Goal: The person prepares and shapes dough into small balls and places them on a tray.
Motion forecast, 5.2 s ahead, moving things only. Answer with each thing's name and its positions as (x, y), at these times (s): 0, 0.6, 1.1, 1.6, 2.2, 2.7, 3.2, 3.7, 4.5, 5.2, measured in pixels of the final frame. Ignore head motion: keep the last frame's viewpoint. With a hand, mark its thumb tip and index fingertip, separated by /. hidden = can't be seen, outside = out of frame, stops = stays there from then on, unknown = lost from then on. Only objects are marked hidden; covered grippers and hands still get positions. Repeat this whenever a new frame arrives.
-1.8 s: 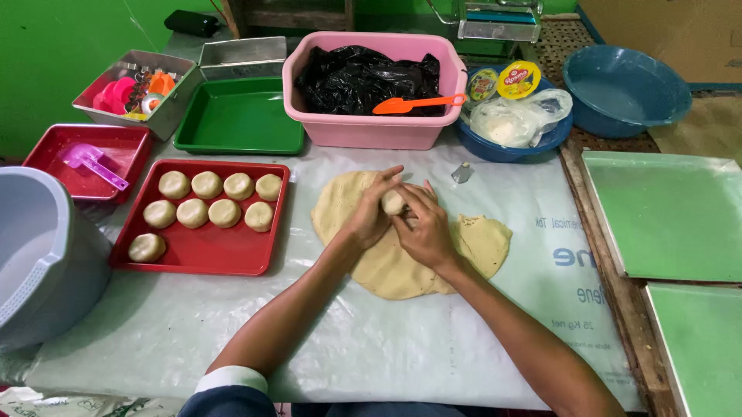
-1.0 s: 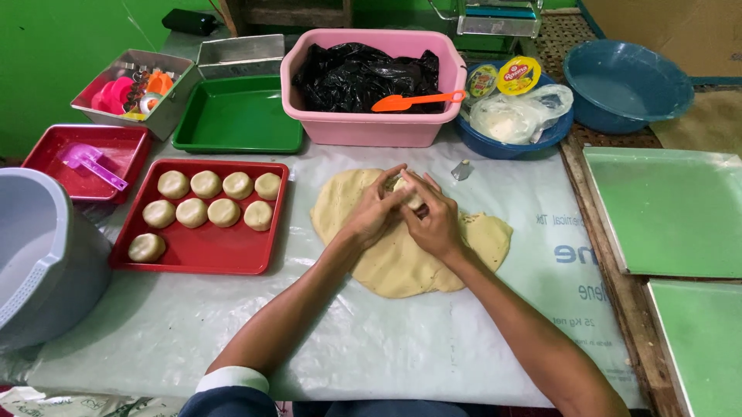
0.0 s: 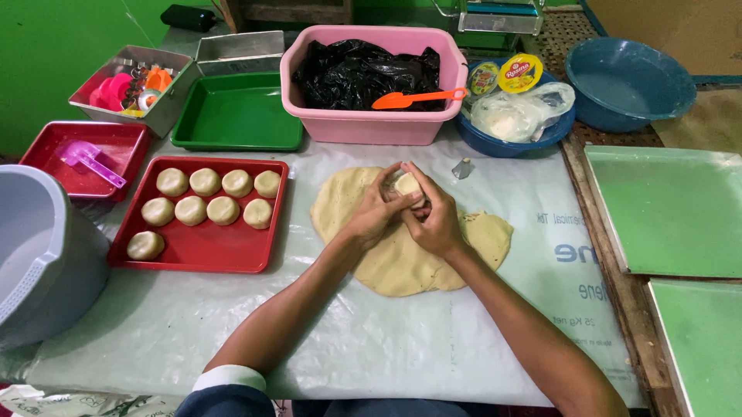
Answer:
left hand: (415, 194)/(403, 165) (410, 191)/(405, 163) (413, 193)/(402, 165) (398, 175)/(403, 162) (414, 195)/(399, 157) (412, 191)/(402, 158) (414, 194)/(398, 163) (406, 181)/(404, 161) (405, 181)/(406, 165) (412, 190)/(406, 163)
right hand: (408, 207)/(410, 163) (393, 213)/(403, 181) (406, 200)/(411, 173) (395, 210)/(400, 162) (395, 213)/(401, 172) (392, 213)/(397, 181) (404, 201)/(409, 164) (396, 209)/(406, 167) (391, 210)/(405, 185) (399, 210)/(398, 180)

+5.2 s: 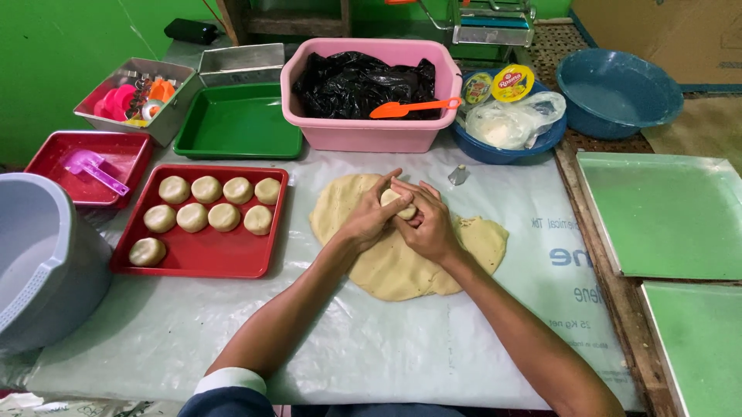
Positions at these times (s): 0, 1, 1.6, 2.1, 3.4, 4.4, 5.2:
left hand: (408, 196)/(402, 171) (393, 182)/(403, 169) (405, 194)/(407, 183) (406, 198)/(412, 172) (389, 177)/(398, 159) (380, 177)/(409, 174) (374, 177)/(403, 176)
right hand: (395, 216)/(394, 186) (407, 206)/(402, 168) (394, 223)/(404, 169) (419, 207)/(422, 178) (432, 199)/(431, 181) (407, 209)/(407, 182) (417, 198)/(417, 223)

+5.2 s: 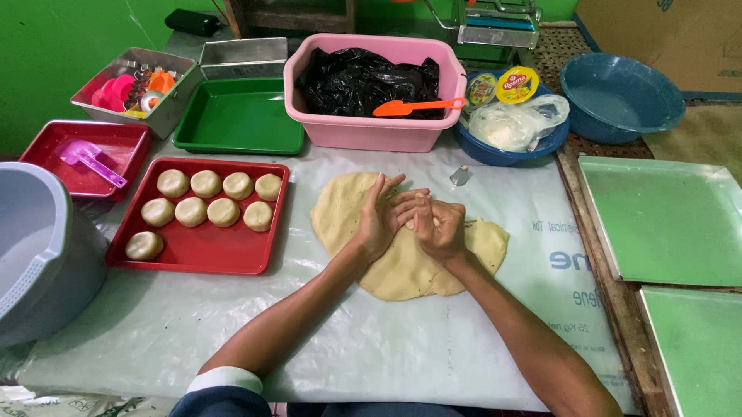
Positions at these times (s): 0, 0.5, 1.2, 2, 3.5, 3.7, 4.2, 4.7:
left hand: (378, 175)/(406, 175) (363, 171)/(411, 171) (408, 188)/(420, 191) (415, 205)/(418, 191) (388, 179)/(421, 186) (378, 173)/(422, 182) (417, 201)/(425, 190) (398, 183)/(408, 200)
right hand: (420, 197)/(419, 222) (388, 224)/(388, 185) (428, 208)/(422, 188) (426, 203)/(426, 185) (429, 192)/(425, 224) (389, 227)/(386, 208) (402, 211)/(409, 173) (426, 183)/(404, 200)

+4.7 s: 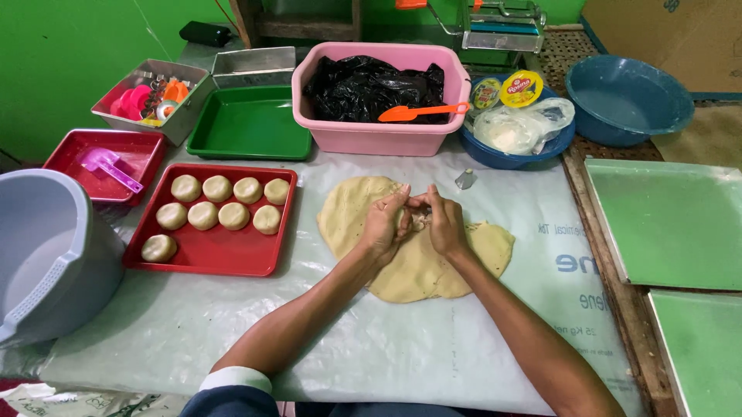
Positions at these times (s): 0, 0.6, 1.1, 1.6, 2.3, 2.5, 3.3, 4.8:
left hand: (404, 187)/(415, 204) (404, 190)/(413, 209) (398, 188)/(408, 208) (401, 190)/(410, 209) (402, 191)/(410, 208) (404, 191)/(413, 208) (410, 189)/(413, 187) (409, 208)/(416, 185)
right hand: (432, 187)/(410, 204) (412, 205)/(419, 198) (418, 211)/(423, 202) (417, 205)/(418, 203) (417, 199)/(418, 198) (428, 187)/(428, 185) (421, 201)/(418, 189) (440, 188)/(438, 182)

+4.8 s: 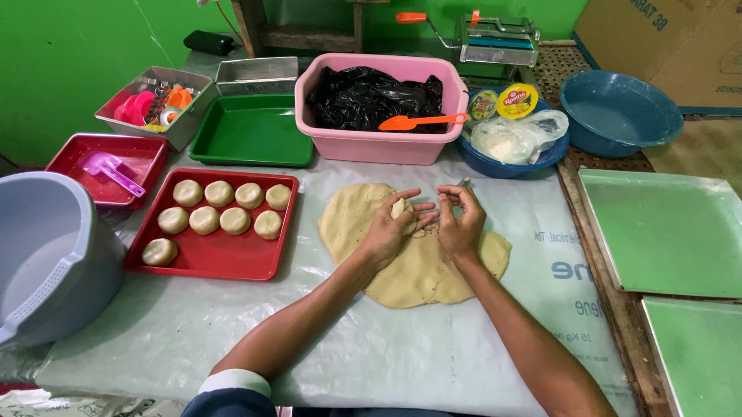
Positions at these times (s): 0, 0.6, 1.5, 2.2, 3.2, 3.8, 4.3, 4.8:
small dough ball: (401, 212) (401, 212) (396, 215) (405, 219) (400, 235) (403, 219) (395, 213) (398, 228)
left hand: (412, 214)/(419, 191) (416, 216)/(415, 192) (415, 203)/(412, 212) (392, 194)/(413, 196) (378, 184)/(411, 182) (420, 205)/(437, 203) (415, 201)/(422, 206) (382, 183)/(435, 196)
right hand: (443, 195)/(441, 189) (443, 195)/(440, 190) (442, 195)/(440, 190) (412, 216)/(411, 194) (388, 239)/(387, 220) (406, 219)/(430, 174) (421, 219)/(424, 195) (414, 216)/(414, 196)

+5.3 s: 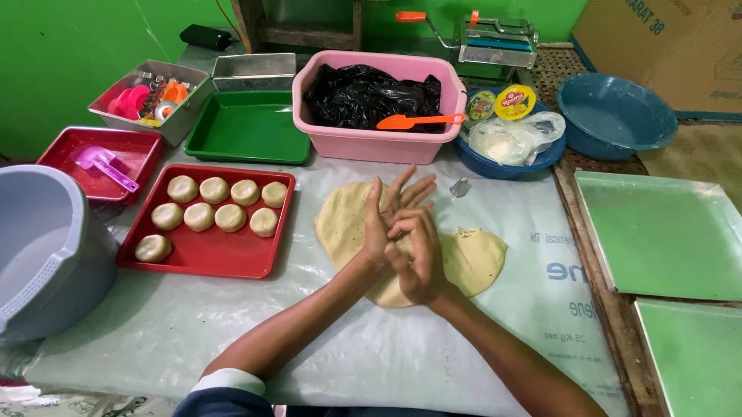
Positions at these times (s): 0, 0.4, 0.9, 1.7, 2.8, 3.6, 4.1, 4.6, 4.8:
small dough ball: (403, 243) (437, 239) (436, 217) (406, 224) (410, 215) (416, 219) (396, 222) (432, 225) (404, 223)
left hand: (375, 181)/(416, 166) (407, 220)/(432, 169) (412, 222)/(420, 157) (394, 196)/(393, 139) (391, 193)/(393, 133) (398, 199)/(389, 156) (369, 190)/(376, 133) (405, 242)/(423, 152) (388, 196)/(377, 138)
right hand: (389, 247)/(394, 231) (467, 217)/(461, 169) (474, 174)/(451, 122) (438, 205)/(421, 167) (434, 189)/(414, 156) (430, 218)/(420, 149) (408, 222)/(407, 172) (451, 193)/(430, 160) (417, 231)/(410, 177)

